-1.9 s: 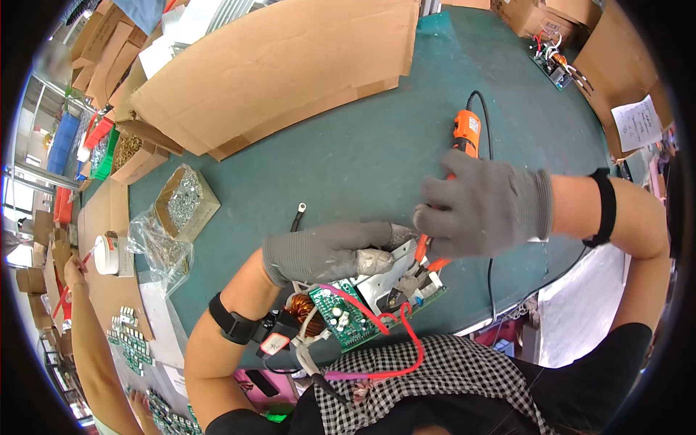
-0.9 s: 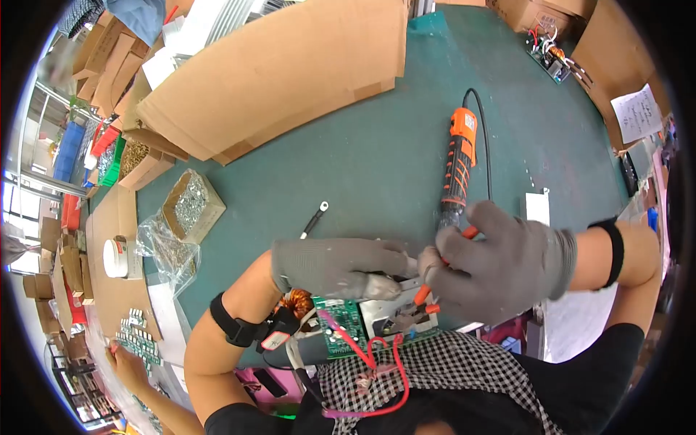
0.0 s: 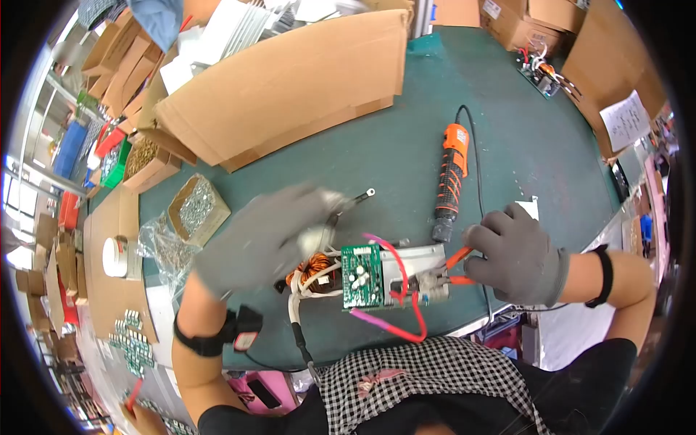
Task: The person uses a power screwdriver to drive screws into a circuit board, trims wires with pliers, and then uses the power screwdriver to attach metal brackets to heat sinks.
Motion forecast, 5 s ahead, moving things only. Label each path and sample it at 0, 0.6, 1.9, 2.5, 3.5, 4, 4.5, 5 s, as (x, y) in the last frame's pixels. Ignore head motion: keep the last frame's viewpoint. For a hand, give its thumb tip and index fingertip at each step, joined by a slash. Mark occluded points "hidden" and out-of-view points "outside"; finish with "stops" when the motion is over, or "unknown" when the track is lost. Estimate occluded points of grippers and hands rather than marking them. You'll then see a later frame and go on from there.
green circuit board with copper coil and wires: (362, 278) (362, 285) (382, 287) (389, 293) (385, 281) stops
orange-handled pliers: (450, 272) (435, 290) (454, 296) (524, 197) (339, 265) (482, 183) (489, 203) (486, 224)
aluminium heat sink with bracket: (413, 270) (411, 298) (423, 306) (436, 321) (424, 314) stops
left hand: (342, 264)/(351, 208) (355, 301)/(389, 247) (375, 286)/(427, 247) (383, 314)/(441, 256) (253, 246)/(245, 218) (163, 279)/(165, 269) (171, 282)/(164, 269) (163, 270)/(162, 259)
right hand: (479, 271)/(474, 267) (471, 276)/(460, 276) (482, 302)/(467, 296) (534, 215)/(516, 195) (428, 260)/(384, 234) (502, 221)/(477, 182) (504, 238)/(485, 210) (501, 256)/(480, 229)

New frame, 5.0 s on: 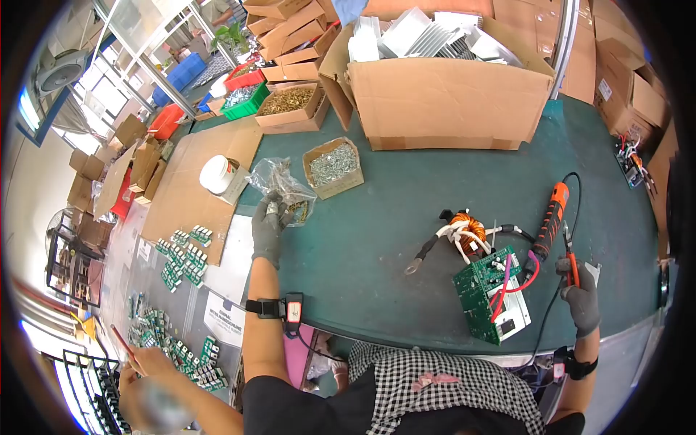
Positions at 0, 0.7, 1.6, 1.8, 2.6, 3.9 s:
orange-handled pliers: (571, 258) (561, 269) (550, 272) (550, 270) (598, 254) (619, 266)
clear plastic bag of small parts: (283, 191) (286, 191) (247, 174) (244, 161) (316, 57) hidden
left hand: (274, 202)/(276, 194) (282, 210)/(276, 193) (211, 149)/(207, 134) (211, 110)/(214, 103) (297, 78)/(319, 76) (343, 128)/(364, 122)
right hand: (568, 296)/(561, 268) (560, 305)/(553, 277) (549, 307)/(545, 280) (550, 305)/(546, 280) (601, 264)/(607, 251) (520, 277)/(529, 260)

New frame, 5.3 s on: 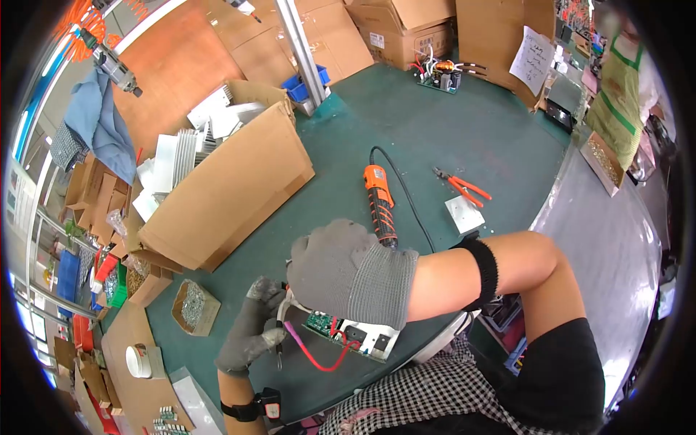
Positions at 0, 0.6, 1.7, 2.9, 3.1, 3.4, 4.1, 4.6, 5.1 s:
orange and black power screwdriver: (382, 211) (382, 211) (409, 200) (324, 217) (326, 219) (343, 193) (344, 204) (288, 218) (257, 249)
left hand: (283, 334)/(265, 275) (314, 339)/(301, 317) (308, 305)/(311, 303) (305, 304)/(314, 304) (299, 316)/(306, 307) (274, 298)/(275, 283) (197, 307)/(192, 300) (288, 309)/(281, 281) (313, 310)/(308, 287)
right hand: (325, 289)/(323, 274) (425, 227)/(416, 216) (410, 184)/(395, 180) (294, 261)/(296, 195) (296, 255)/(294, 195) (309, 201)/(312, 150) (319, 213)/(326, 158) (263, 251)/(265, 204) (237, 290)/(239, 223)

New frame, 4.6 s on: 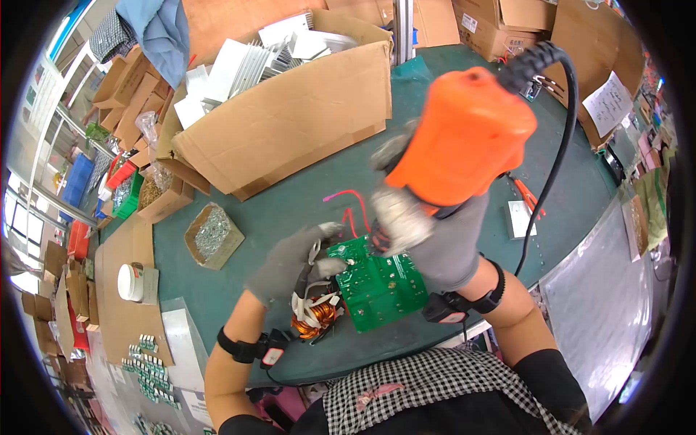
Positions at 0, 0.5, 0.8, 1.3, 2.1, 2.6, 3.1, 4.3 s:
orange and black power screwdriver: (446, 163) (409, 176) (435, 164) (491, 144) (476, 188) (460, 203) stops
aluminium heat sink with bracket: hidden hidden hidden hidden hidden hidden (386, 199) (353, 261)
left hand: (339, 265)/(336, 232) (363, 272)/(363, 246) (367, 271)/(365, 246) (343, 254)/(342, 240) (300, 262)/(299, 248) (346, 291)/(330, 272) (340, 351)/(338, 335) (349, 248)/(351, 221)
right hand: (377, 194)/(400, 136) (334, 237)/(362, 148) (354, 218)/(396, 130) (494, 112)/(477, 85) (494, 143)/(470, 152) (424, 264)/(422, 255) (451, 253)/(445, 242) (425, 194)/(408, 174)

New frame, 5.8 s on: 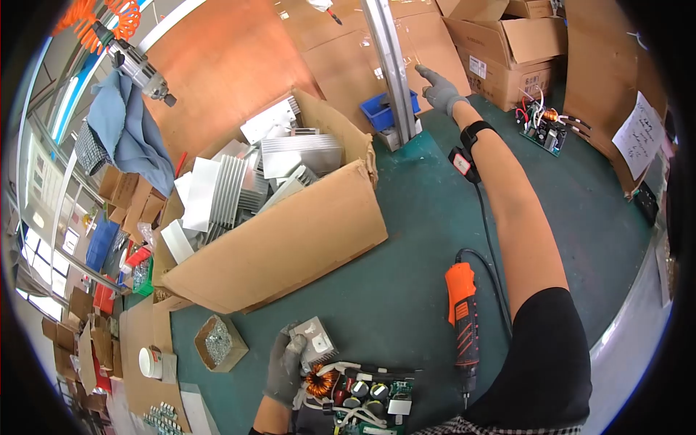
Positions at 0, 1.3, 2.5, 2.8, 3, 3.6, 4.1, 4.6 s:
green circuit board with copper coil and wires: (368, 405) (368, 405) (368, 405) (360, 419) (365, 423) (513, 188) (473, 357) (473, 357)
orange and black power screwdriver: (464, 326) (464, 326) (464, 326) (464, 326) (464, 326) (464, 326) (460, 331) outside
aluminium heat sink with bracket: (313, 341) (292, 361) outside (255, 399) (256, 408) (250, 417) (309, 415) (341, 428)
crumpled grey rag: hidden (308, 329) (385, 313) (409, 324) stops
left hand: (299, 337)/(303, 326) (278, 353)/(272, 337) (233, 433)/(227, 414) (228, 390)/(235, 380) (228, 399)/(235, 386) (223, 404)/(230, 388) (290, 406)/(288, 388) outside/(328, 417)
right hand: (424, 90)/(415, 69) (313, 366)/(302, 352) (376, 355)/(363, 322) (340, 390)/(324, 362) (337, 389)/(332, 373) (551, 172)/(549, 176) (447, 336)/(471, 282) unknown

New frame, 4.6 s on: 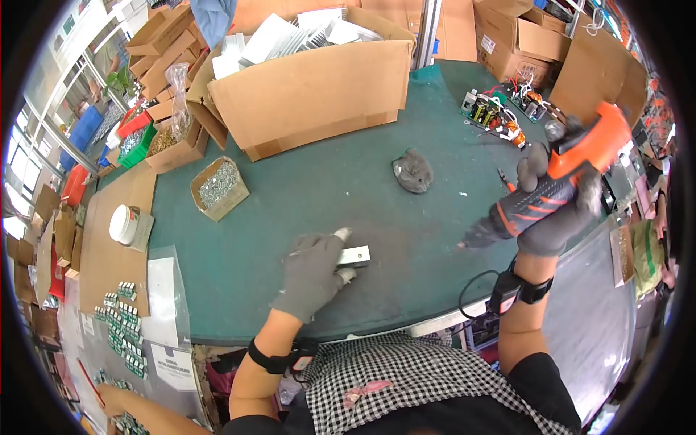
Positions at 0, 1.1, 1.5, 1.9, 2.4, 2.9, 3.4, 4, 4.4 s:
orange and black power screwdriver: (549, 185) (404, 167) (353, 161) (360, 161) (374, 142) (481, 153) (476, 233) (497, 216) (468, 217)
aluminium heat sink with bracket: (351, 258) (346, 258) (350, 280) (356, 316) (379, 315) (406, 318) (409, 310) (373, 286) (367, 285)
left hand: (349, 270)/(345, 234) (342, 271)/(334, 244) (393, 186)/(307, 66) (332, 244)/(304, 198) (377, 329)/(366, 298) (391, 326)/(390, 301) (382, 316)/(392, 290) (370, 300)/(359, 271) (372, 300)/(361, 275)
right hand: (595, 167)/(561, 125) (358, 213)/(353, 148) (301, 214)/(316, 149) (310, 195)/(326, 146) (334, 171)/(349, 116) (434, 187)/(442, 110) (456, 241)/(458, 197) (470, 238)/(477, 161) (424, 252)/(442, 161)

